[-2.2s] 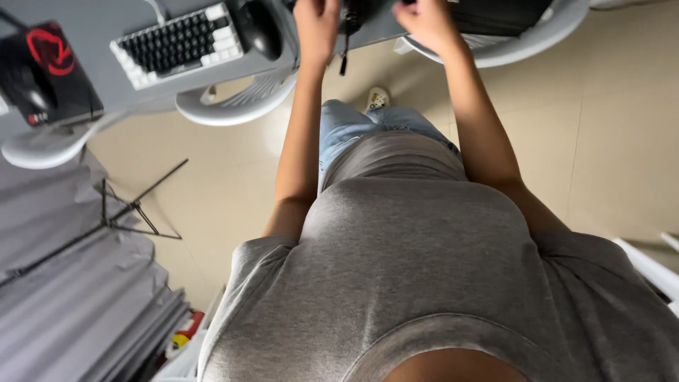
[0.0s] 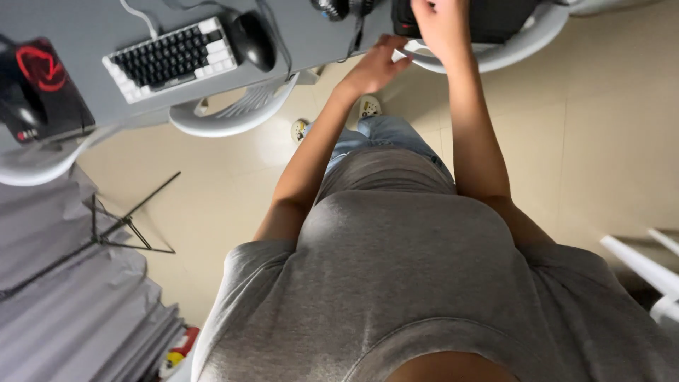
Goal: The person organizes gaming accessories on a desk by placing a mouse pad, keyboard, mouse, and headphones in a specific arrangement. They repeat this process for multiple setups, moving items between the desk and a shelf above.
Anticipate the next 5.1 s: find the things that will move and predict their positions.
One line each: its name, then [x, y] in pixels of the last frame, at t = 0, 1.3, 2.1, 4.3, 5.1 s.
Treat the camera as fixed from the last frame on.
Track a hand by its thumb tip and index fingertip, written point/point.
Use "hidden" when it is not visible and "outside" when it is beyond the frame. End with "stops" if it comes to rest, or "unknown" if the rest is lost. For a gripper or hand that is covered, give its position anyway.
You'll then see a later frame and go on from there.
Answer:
black and white keyboard: [170, 59] [239, 18] [240, 23] [33, 22] [33, 22]
black mouse pad with red logo: [480, 16] [480, 16] [480, 16] [365, 9] [373, 5]
left hand: [408, 54]/[403, 39] [211, 39]/[191, 35] [206, 27]/[197, 30] [342, 10]/outside [334, 16]/[322, 5]
right hand: outside/[426, 7] [298, 24]/[300, 10] [300, 12]/outside unknown

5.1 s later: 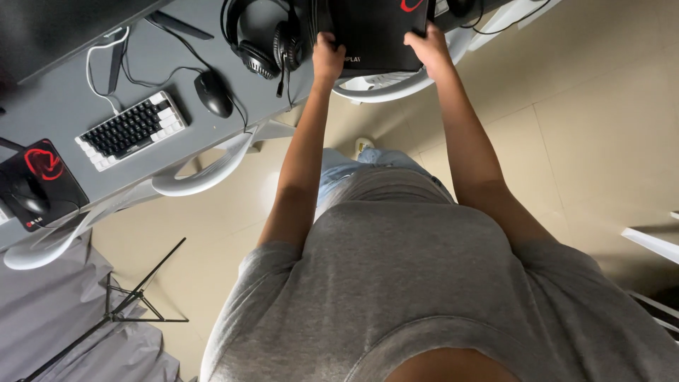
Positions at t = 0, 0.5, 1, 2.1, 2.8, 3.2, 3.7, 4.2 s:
black wired mouse: [213, 92] [213, 92] hidden [254, 61] [248, 61] [261, 55] [265, 54] [269, 55]
black mouse pad with red logo: [377, 27] [361, 34] [290, 58] [291, 46] [308, 43] [311, 46] stops
left hand: [341, 44]/[328, 35] [316, 27]/[307, 20] [258, 60]/[242, 51] [261, 51]/[235, 28] [268, 66]/[250, 41] [286, 58]/[253, 33] [287, 56]/[263, 34] [287, 59]/[265, 38]
right hand: [408, 33]/[415, 22] [395, 13]/[409, 2] unknown

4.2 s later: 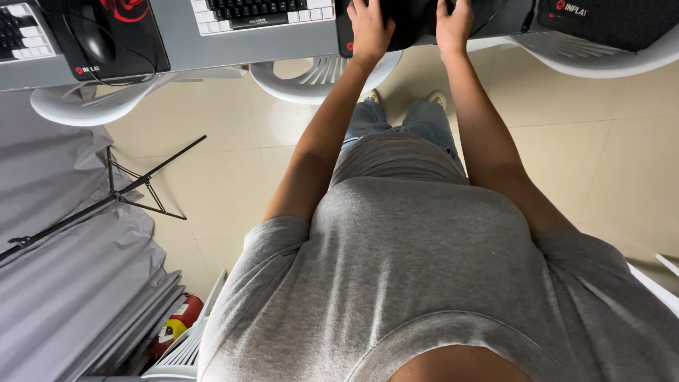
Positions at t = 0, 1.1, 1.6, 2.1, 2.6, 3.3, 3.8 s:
black mouse pad with red logo: [405, 16] [407, 21] [409, 22] [408, 23] [385, 18] stops
left hand: [390, 19]/outside [360, 42]/[363, 37] [364, 34]/[367, 25] [358, 36]/[362, 30] [360, 32]/[355, 28] [348, 14]/[341, 12] [360, 9]/[349, 12]
right hand: outside [461, 9]/[461, 11] [469, 12]/[471, 10] [466, 11]/[469, 11] [416, 28]/[419, 17] [413, 30]/[417, 23] [411, 31]/[416, 26]

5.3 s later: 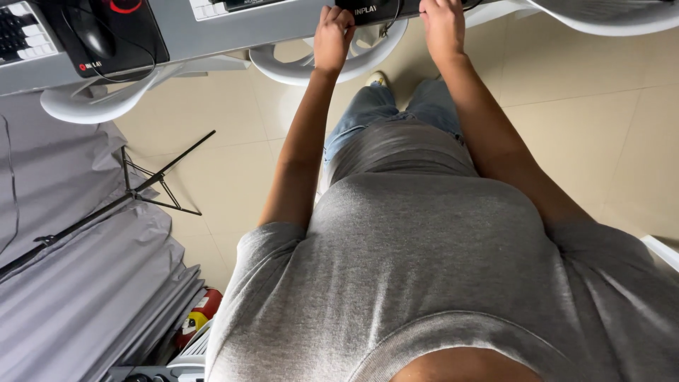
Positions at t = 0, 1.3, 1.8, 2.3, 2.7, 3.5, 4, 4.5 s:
black mouse pad with red logo: [387, 7] outside stops
left hand: [353, 28]/[350, 24] outside unknown
right hand: [423, 17]/[423, 8] outside unknown

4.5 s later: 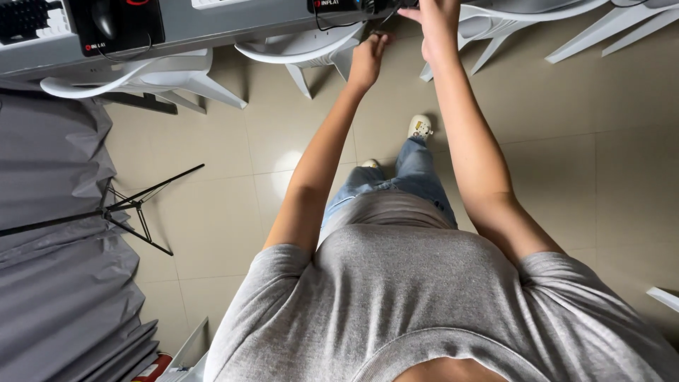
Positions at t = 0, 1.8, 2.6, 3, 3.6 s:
black headphones with microphone: [393, 3] outside hidden hidden hidden
left hand: [387, 37]/[388, 37] outside unknown

